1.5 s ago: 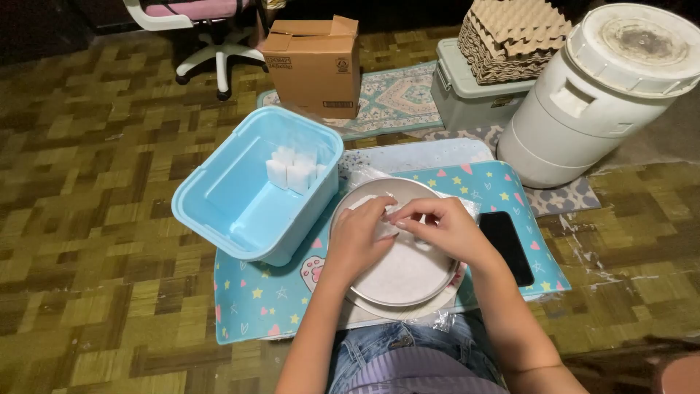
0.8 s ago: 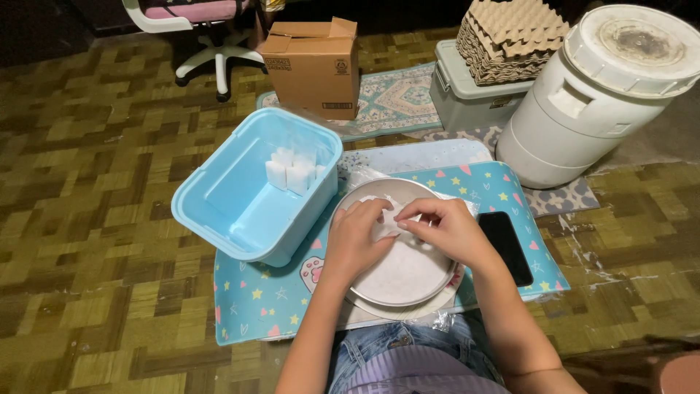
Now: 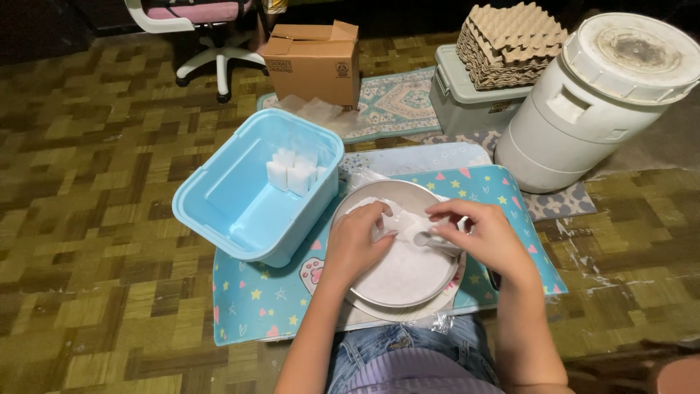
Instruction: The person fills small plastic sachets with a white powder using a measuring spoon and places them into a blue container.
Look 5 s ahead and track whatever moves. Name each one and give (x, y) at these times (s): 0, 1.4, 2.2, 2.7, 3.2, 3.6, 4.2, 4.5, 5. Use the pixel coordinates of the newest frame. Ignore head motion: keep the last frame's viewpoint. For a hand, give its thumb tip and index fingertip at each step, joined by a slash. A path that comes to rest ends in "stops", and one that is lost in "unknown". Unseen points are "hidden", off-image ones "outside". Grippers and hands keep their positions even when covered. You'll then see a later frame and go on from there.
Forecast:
white plastic measuring spoon: (434, 241) (418, 228) (439, 229) (446, 211) (428, 206) (416, 211) (410, 217) (403, 218) (392, 228)
right hand: (437, 229)/(428, 210) (423, 220)/(416, 223) (465, 197)/(458, 205) (484, 187)/(475, 195) (470, 184)/(460, 191) (454, 185)/(445, 193) (441, 184)/(433, 192) (431, 193)/(423, 199) (412, 219)/(404, 224)

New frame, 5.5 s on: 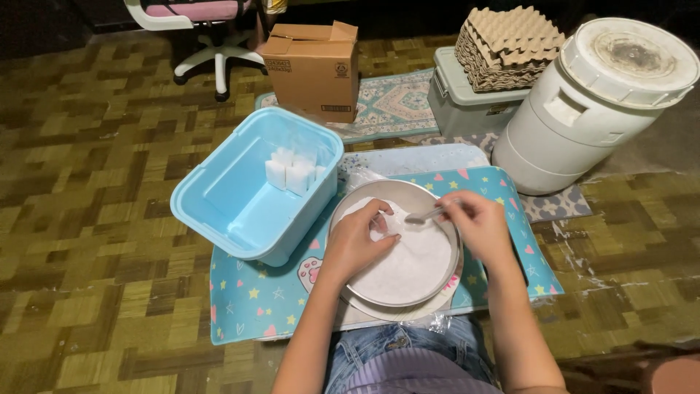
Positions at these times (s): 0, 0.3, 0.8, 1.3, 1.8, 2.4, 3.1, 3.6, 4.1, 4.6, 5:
white plastic measuring spoon: (424, 216) (411, 228) (435, 230) (443, 220) (421, 208) (391, 228) (407, 230) (429, 229) (441, 215) (421, 205) (390, 227)
right hand: (444, 203)/(439, 201) (420, 226)/(413, 228) (459, 193)/(450, 205) (472, 188)/(462, 201) (461, 183)/(450, 193) (413, 228)/(405, 231) (411, 226)/(409, 229) (446, 197)/(438, 211) (472, 186)/(462, 198) (461, 183)/(452, 193) (413, 221)/(407, 224)

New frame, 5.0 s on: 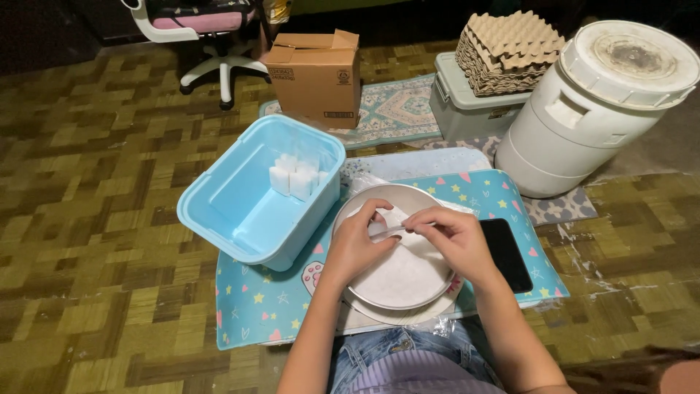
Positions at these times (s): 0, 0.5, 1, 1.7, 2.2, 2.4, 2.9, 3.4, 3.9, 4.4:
white plastic measuring spoon: (392, 230) (414, 218) (432, 234) (437, 212) (391, 230) (403, 219) (411, 230) (433, 234) (439, 225) (440, 215)
right hand: (414, 224)/(408, 226) (418, 220)/(414, 218) (444, 202)/(440, 217) (472, 182)/(462, 195) (412, 218)/(406, 223) (432, 215)/(425, 219) (415, 226)/(413, 227) (449, 197)/(443, 212) (465, 193)/(458, 206) (476, 187)/(466, 198)

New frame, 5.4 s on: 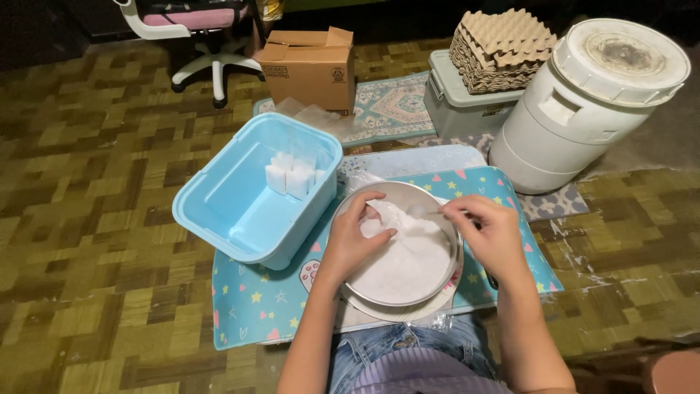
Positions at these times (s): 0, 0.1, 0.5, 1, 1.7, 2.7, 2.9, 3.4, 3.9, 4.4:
white plastic measuring spoon: (434, 213) (427, 232) (429, 246) stops
clear plastic sachet: (372, 224) (372, 224) (377, 226) (381, 220) (392, 219) stops
left hand: (391, 234)/(383, 196) (393, 234)/(384, 196) (402, 236)/(387, 188) (403, 238)/(384, 185) (402, 246)/(396, 219) (404, 247)/(397, 225) (399, 245)/(391, 229) (394, 240)/(388, 232) (391, 234)/(390, 232) (398, 240)/(392, 229)
right hand: (447, 208)/(445, 213) (431, 229)/(429, 230) (404, 230)/(401, 210) (391, 197)/(391, 200) (431, 104)/(431, 114) (381, 217)/(382, 211) (374, 231)/(376, 212) (370, 235)/(376, 217) (371, 231)/(377, 216) (375, 237)/(376, 219)

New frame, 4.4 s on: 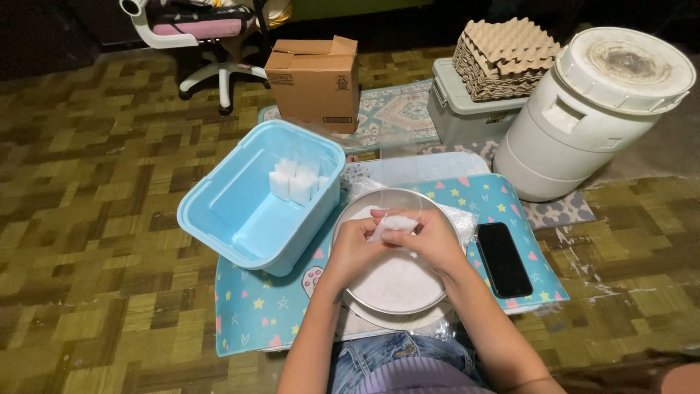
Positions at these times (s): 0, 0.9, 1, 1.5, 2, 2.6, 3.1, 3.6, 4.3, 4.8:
clear plastic sachet: (396, 224) (398, 222) (398, 222) (398, 223) (396, 223) (395, 225) (395, 229) (386, 224) (262, 165) (266, 182)
left hand: (402, 245)/(396, 234) (393, 240)/(397, 238) (394, 238)/(396, 238) (390, 232)/(393, 237) (402, 248)/(396, 237) (407, 250)/(398, 233) (406, 250)/(400, 224) (404, 247)/(397, 221) (401, 242)/(400, 245) (382, 236)/(375, 250)
right hand: (379, 242)/(379, 224) (379, 223)/(379, 220) (381, 223)/(382, 221) (381, 221)/(380, 222) (382, 221)/(384, 227) (378, 224)/(379, 217) (417, 176)/(396, 174) (423, 126)/(391, 136) (263, 65)/(253, 78) (260, 109)/(249, 120)

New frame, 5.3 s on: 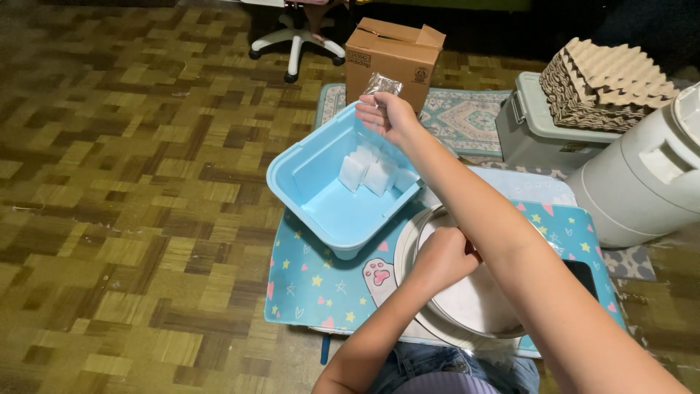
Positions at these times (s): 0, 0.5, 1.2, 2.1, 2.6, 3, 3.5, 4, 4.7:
left hand: (470, 254)/(460, 268) (483, 255)/(473, 259) (486, 250)/(481, 246) (494, 248)/(500, 241) (499, 247)/(503, 243) (499, 247)/(504, 243) (497, 245)/(501, 239) (505, 227)/(511, 231) (487, 264)/(497, 269)
right hand: (376, 93)/(362, 97) (385, 86)/(378, 88) (413, 106)/(413, 107) (494, 217)/(491, 214) (521, 234)/(515, 226) (522, 231)/(519, 227) (543, 221)/(538, 218) (555, 248)/(553, 251) (541, 235)/(540, 213)

